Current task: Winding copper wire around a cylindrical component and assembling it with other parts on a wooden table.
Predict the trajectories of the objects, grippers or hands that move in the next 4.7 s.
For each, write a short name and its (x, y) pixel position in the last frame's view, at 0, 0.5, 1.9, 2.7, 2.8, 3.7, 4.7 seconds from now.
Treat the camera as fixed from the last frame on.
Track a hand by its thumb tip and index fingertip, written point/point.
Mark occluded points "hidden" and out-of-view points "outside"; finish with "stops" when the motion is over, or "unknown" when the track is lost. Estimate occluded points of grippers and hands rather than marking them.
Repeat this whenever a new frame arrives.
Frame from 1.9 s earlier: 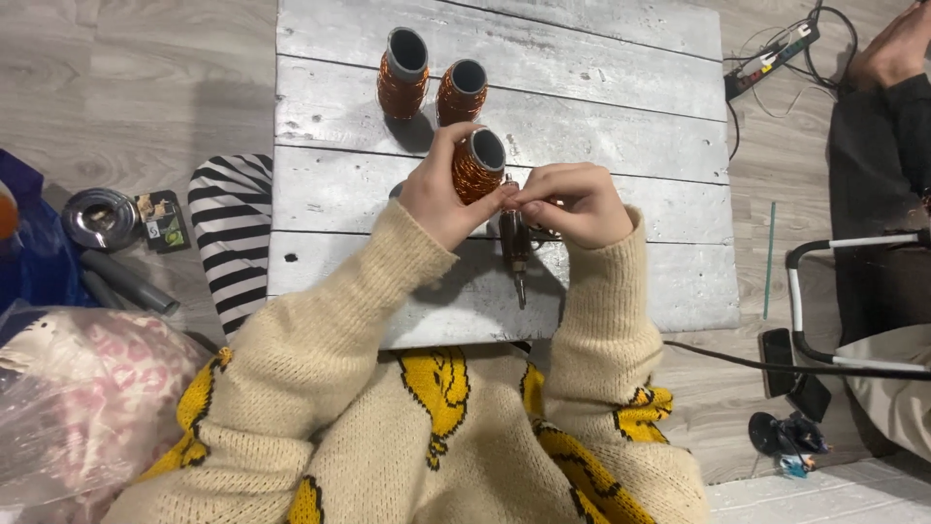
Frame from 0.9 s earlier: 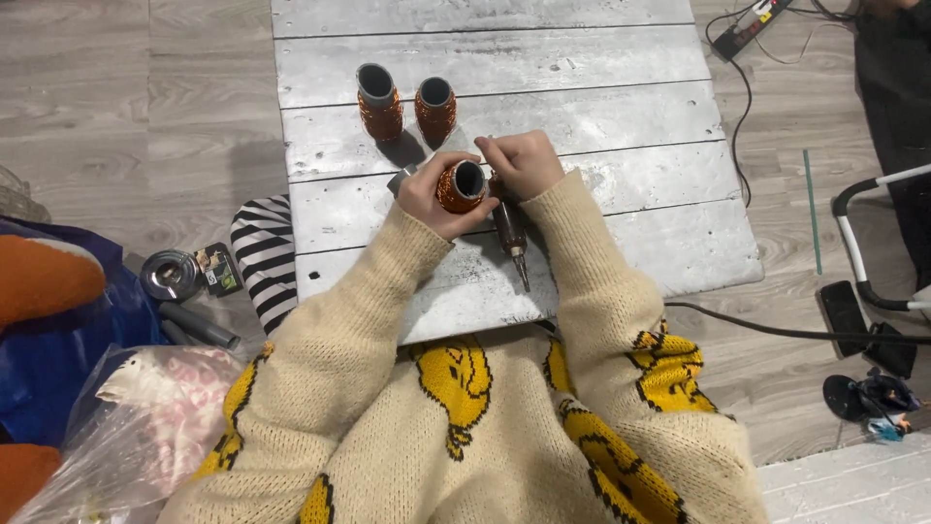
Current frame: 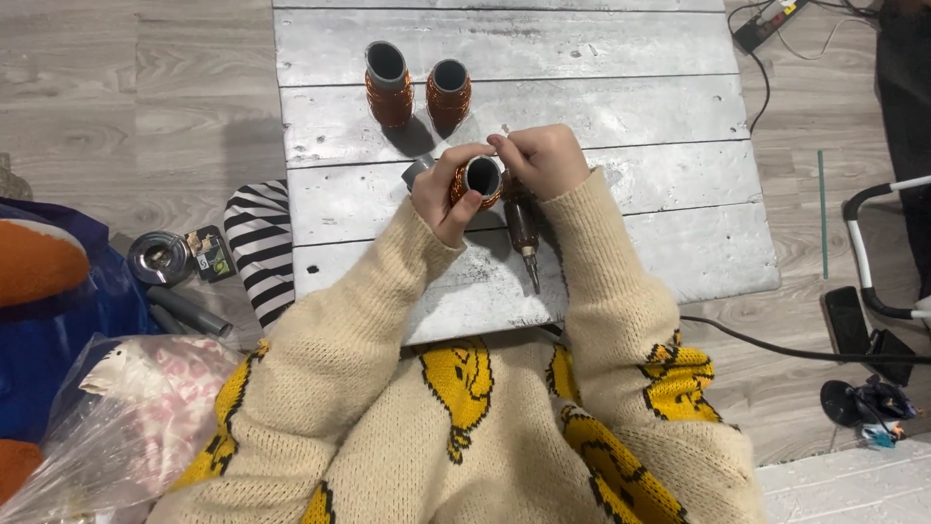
grey elbow pipe wound with copper wire: (474, 182) (461, 170) (456, 172) (460, 171) (454, 164) (461, 154) (483, 212)
left hand: (479, 199)/(491, 152) (431, 178)/(460, 135) (451, 161)/(478, 136) (493, 176)/(477, 147) (483, 165)/(473, 135) (448, 142)/(463, 105) (508, 236)/(497, 192)
right hand: (493, 139)/(522, 169) (489, 165)/(526, 179) (484, 189)/(511, 210) (500, 207)/(481, 207) (498, 211)/(477, 210) (486, 171)/(486, 181) (513, 128)/(515, 143)

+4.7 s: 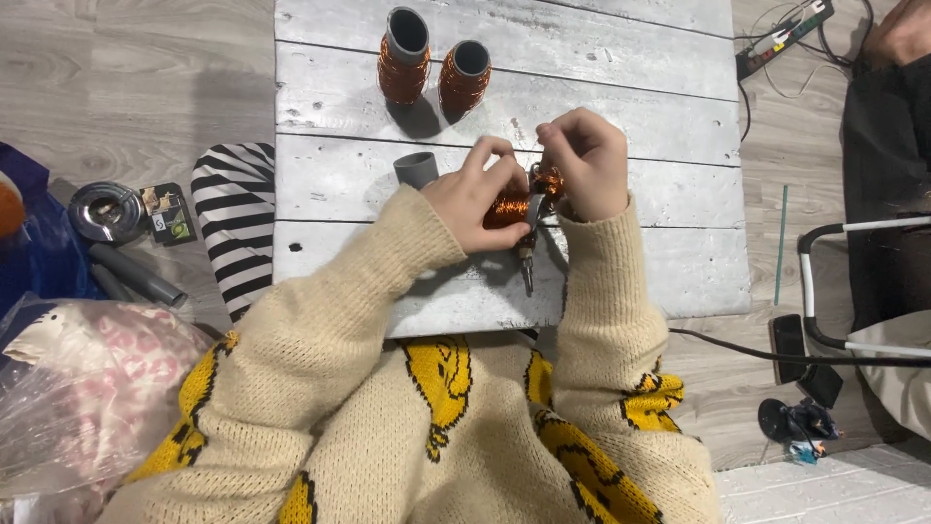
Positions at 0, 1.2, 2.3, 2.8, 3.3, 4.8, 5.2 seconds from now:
grey elbow pipe wound with copper wire: (502, 210) (481, 172) (477, 161) (482, 180) (485, 231) (479, 164) (477, 164)
left hand: (525, 238)/(519, 191) (490, 155)/(503, 128) (477, 130)/(489, 119) (507, 161)/(503, 136) (513, 231)/(511, 211) (510, 165)/(491, 141) (487, 147)/(479, 129)
right hand: (539, 126)/(539, 142) (500, 173)/(500, 181) (504, 180)/(490, 176) (500, 196)/(498, 204) (518, 198)/(514, 177) (509, 202)/(506, 201) (523, 186)/(517, 195)

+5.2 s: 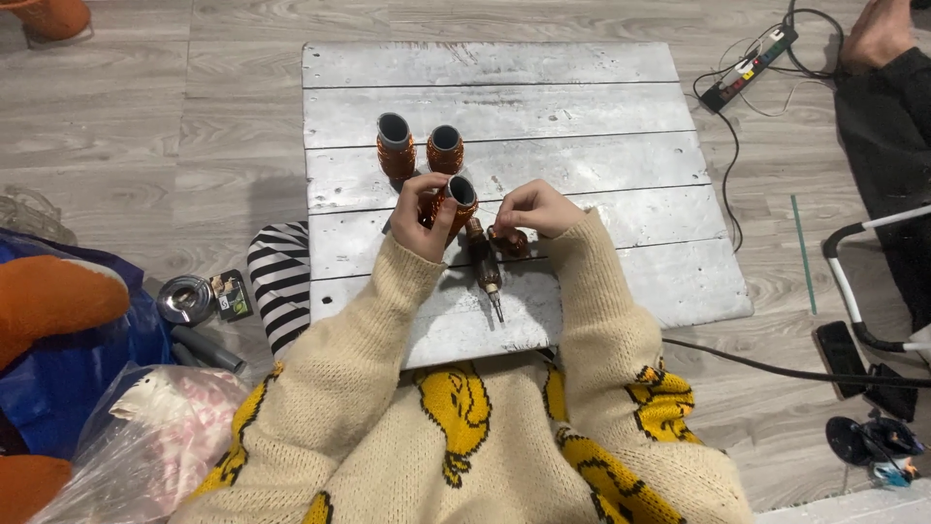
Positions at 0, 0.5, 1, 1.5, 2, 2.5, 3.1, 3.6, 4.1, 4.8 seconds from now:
grey elbow pipe wound with copper wire: (448, 210) (454, 214) (437, 212) (438, 207) (441, 216) (448, 222) (439, 212) (427, 213) (430, 225) (419, 228)
left hand: (453, 195)/(446, 184) (448, 208)/(445, 191) (424, 210)/(425, 158) (425, 208)/(447, 177) (417, 193)/(454, 192) (424, 200)/(456, 199) (407, 186)/(442, 186) (418, 201)/(439, 181) (425, 208)/(453, 197) (401, 191)/(455, 205)
right hand: (495, 223)/(494, 232) (489, 223)/(487, 236) (456, 213)/(459, 225) (446, 221)/(461, 226) (458, 226)/(463, 218) (457, 240)/(457, 198) (447, 230)/(455, 193) (452, 216)/(464, 199) (500, 152)/(521, 188) (518, 129)/(516, 158)

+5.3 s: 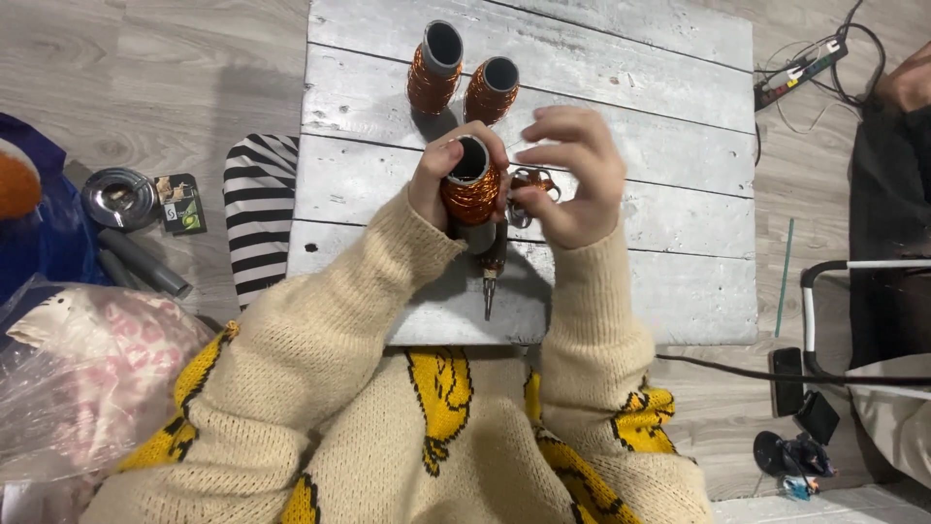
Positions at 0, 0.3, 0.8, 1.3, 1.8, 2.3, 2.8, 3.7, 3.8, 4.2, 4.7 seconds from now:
grey elbow pipe wound with copper wire: (470, 191) (468, 192) (449, 187) (439, 164) (463, 189) (512, 218) (508, 199) (558, 150) (595, 119) outside (788, 185)
left hand: (455, 140)/(504, 161) (453, 140)/(504, 163) (420, 132)/(482, 167) (408, 117)/(463, 135) (439, 140)/(498, 167) (546, 244)/(525, 171) (547, 218)/(508, 109) (594, 93)/(583, 110) (631, 50)/(615, 85) outside/(743, 21) (923, 61)/(863, 99)
right hand: (519, 184)/(523, 153) (500, 167)/(500, 163) (492, 171)/(492, 165) (482, 204)/(499, 220) (498, 154)/(516, 164) (524, 145)/(538, 158) (523, 137)/(541, 137) (247, 474)/(256, 446) outside outside (725, 342)/(854, 286)

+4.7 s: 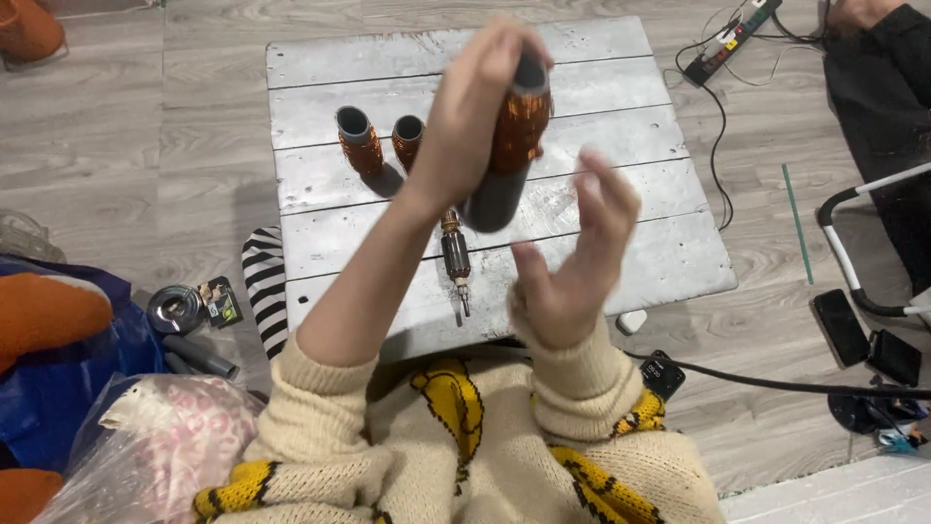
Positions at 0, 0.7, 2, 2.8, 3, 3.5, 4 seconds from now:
grey elbow pipe wound with copper wire: (515, 134) (508, 168) (477, 138) (462, 161) (482, 157) (531, 129) (531, 128)
left hand: (512, 44)/(543, 68) (509, 136)/(498, 102) (442, 197)/(449, 186) (415, 178)/(418, 174) (305, 162)/(372, 113) (265, 157)/(357, 108) (271, 158)/(366, 110)
right hand: (518, 248)/(574, 183) (497, 166)/(507, 127) (472, 137)/(464, 122) (469, 173)/(453, 159) (492, 146)/(464, 129) (562, 112)/(507, 89) (559, 112)/(504, 89)

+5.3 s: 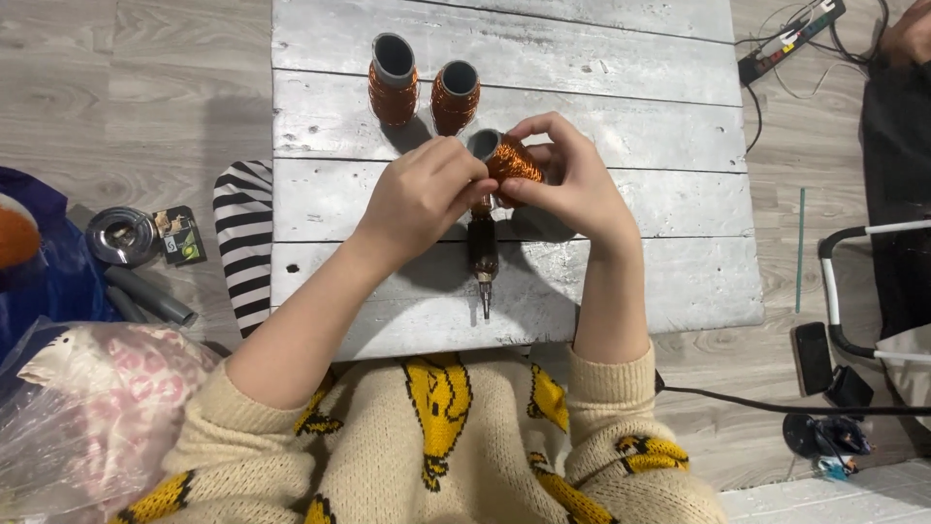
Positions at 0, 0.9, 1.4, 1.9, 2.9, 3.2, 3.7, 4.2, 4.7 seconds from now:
grey elbow pipe wound with copper wire: (512, 163) (506, 235) (533, 210) (556, 173) (599, 141) (594, 141) (576, 156) (591, 142) (572, 151)
left hand: (493, 176)/(481, 180) (510, 203)/(490, 192) (501, 178)/(499, 174) (499, 179)/(494, 177) (497, 180)/(501, 171) (493, 182)/(497, 172) (489, 181)/(491, 176) (479, 186)/(475, 188) (473, 189)/(469, 196)
right hand: (498, 192)/(504, 138) (511, 217)/(503, 225) (533, 216)/(499, 185) (582, 133)/(547, 115) (653, 106)/(595, 104) (643, 106)/(588, 94) (595, 104)/(603, 150) (619, 99)/(575, 117) (588, 104)/(575, 134)

